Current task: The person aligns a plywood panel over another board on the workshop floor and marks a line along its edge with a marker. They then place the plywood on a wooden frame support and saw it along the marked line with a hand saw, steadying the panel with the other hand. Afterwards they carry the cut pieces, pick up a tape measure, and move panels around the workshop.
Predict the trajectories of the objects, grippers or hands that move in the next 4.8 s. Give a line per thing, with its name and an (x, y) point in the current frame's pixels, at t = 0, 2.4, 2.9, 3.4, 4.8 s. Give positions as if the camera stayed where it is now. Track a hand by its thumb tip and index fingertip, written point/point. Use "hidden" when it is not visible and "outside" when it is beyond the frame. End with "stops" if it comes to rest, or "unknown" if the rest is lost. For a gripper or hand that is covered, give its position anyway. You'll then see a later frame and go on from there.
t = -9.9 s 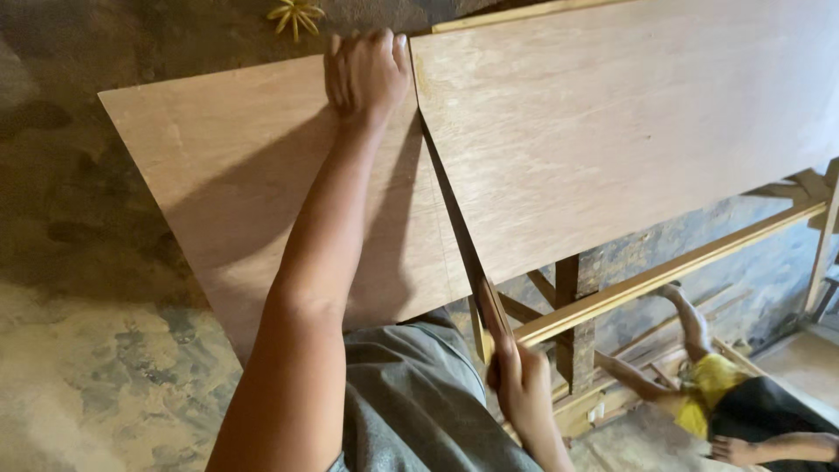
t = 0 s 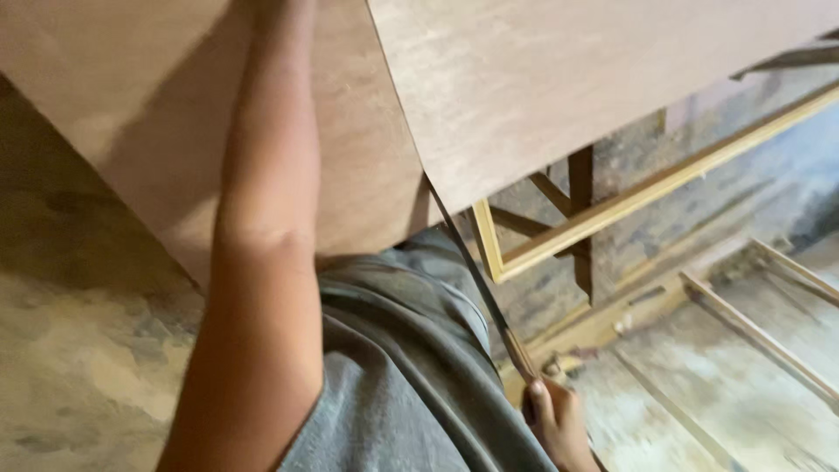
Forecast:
hand saw: (492, 308) (379, 145) (405, 165) (387, 168) (258, 118)
short plywood piece: hidden hidden hidden (214, 77) outside
right hand: (533, 381)/(528, 412) (409, 197)/(414, 223) (450, 224)/(449, 254) (402, 197)/(410, 223) (259, 106)/(274, 149)

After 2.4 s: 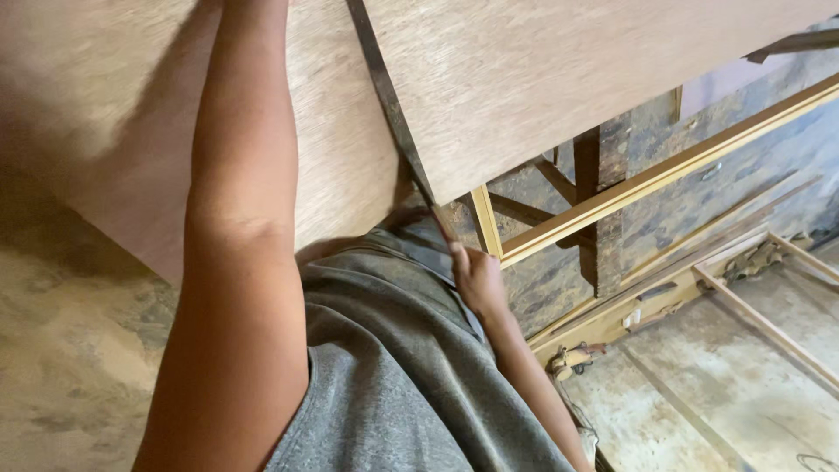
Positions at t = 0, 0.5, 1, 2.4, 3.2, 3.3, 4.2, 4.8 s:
hand saw: (425, 191) (455, 216) (426, 207) (296, 165) (270, 220) (278, 240) (387, 266) (393, 215)
short plywood piece: hidden hidden (240, 103) outside outside stops
right hand: (457, 250)/(461, 276) (507, 286)/(504, 317) (443, 238)/(449, 264) (298, 154)/(311, 198) (270, 231)/(249, 259) (281, 252)/(247, 276) (378, 272)/(359, 287) (376, 235)/(359, 238)

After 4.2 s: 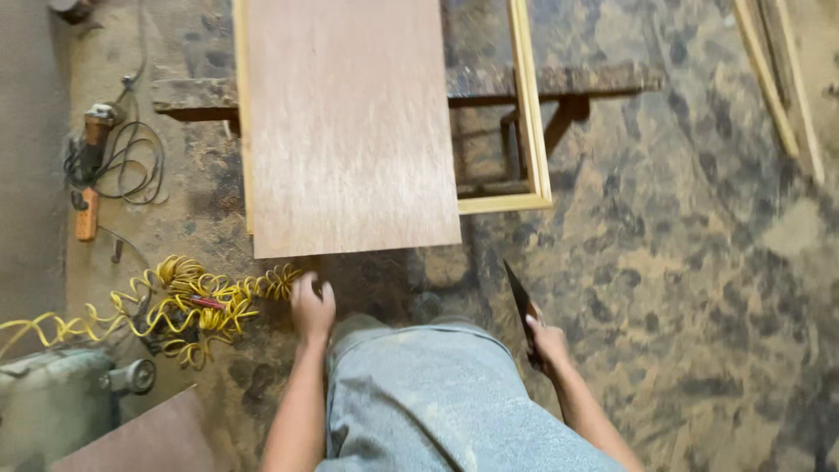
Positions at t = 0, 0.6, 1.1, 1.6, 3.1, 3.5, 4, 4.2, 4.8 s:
hand saw: (523, 304) (468, 285) (281, 329) (508, 322) (317, 320) (202, 468) outside outside outside
left hand: (328, 281)/(316, 274) (354, 222)/(361, 196) (355, 225)/(367, 201) (355, 225)/(367, 200) (241, 366)/(247, 376) outside outside outside outside
right hand: (526, 315)/(531, 338) (477, 307)/(479, 320) (291, 353)/(299, 355) (500, 347)/(500, 356) (344, 299)/(350, 311) (234, 423)/(261, 409) outside outside outside

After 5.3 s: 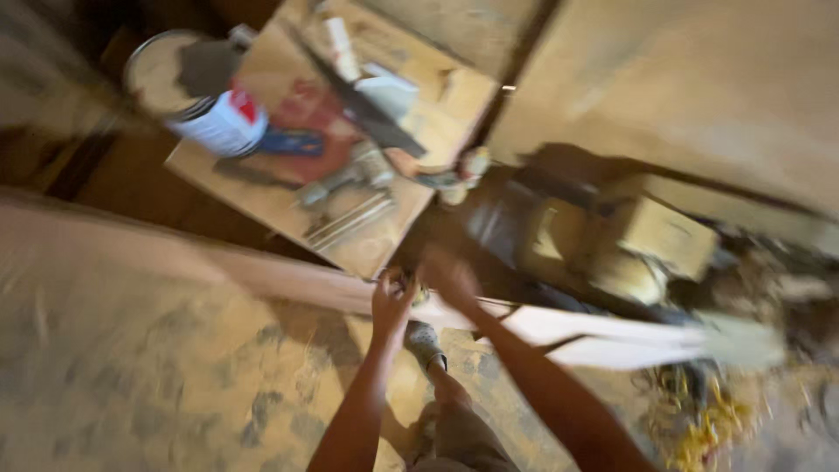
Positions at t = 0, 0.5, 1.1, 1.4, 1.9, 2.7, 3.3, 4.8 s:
tape measure: (400, 283) outside outside outside outside outside outside outside
left hand: (416, 286)/(404, 273) outside outside outside outside outside outside outside
right hand: (424, 265)/(431, 246) outside outside outside outside outside outside outside

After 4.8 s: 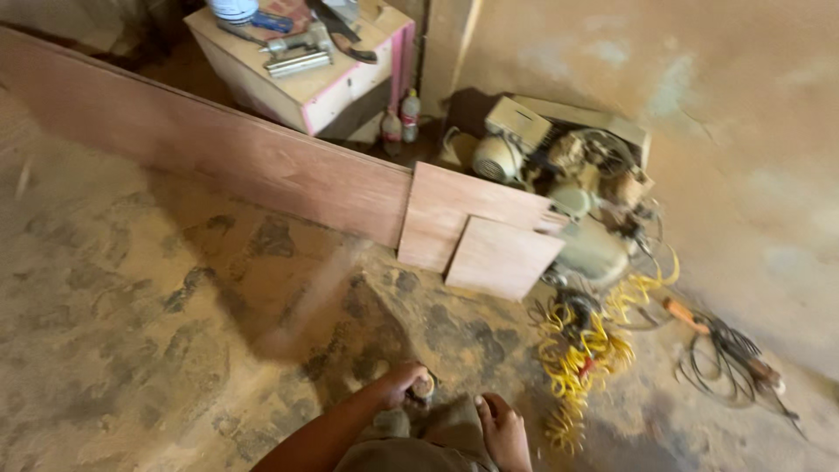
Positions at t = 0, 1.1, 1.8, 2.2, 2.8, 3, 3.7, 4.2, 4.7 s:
tape measure: (422, 385) (305, 85) hidden hidden hidden hidden hidden hidden hidden
left hand: (428, 365)/(429, 371) (308, 65)/(304, 81) (502, 208)/(487, 206) (526, 384)/(511, 376) outside outside outside outside outside
right hand: (481, 400)/(485, 400) (446, 313)/(441, 329) (434, 366)/(427, 379) outside outside outside outside outside outside

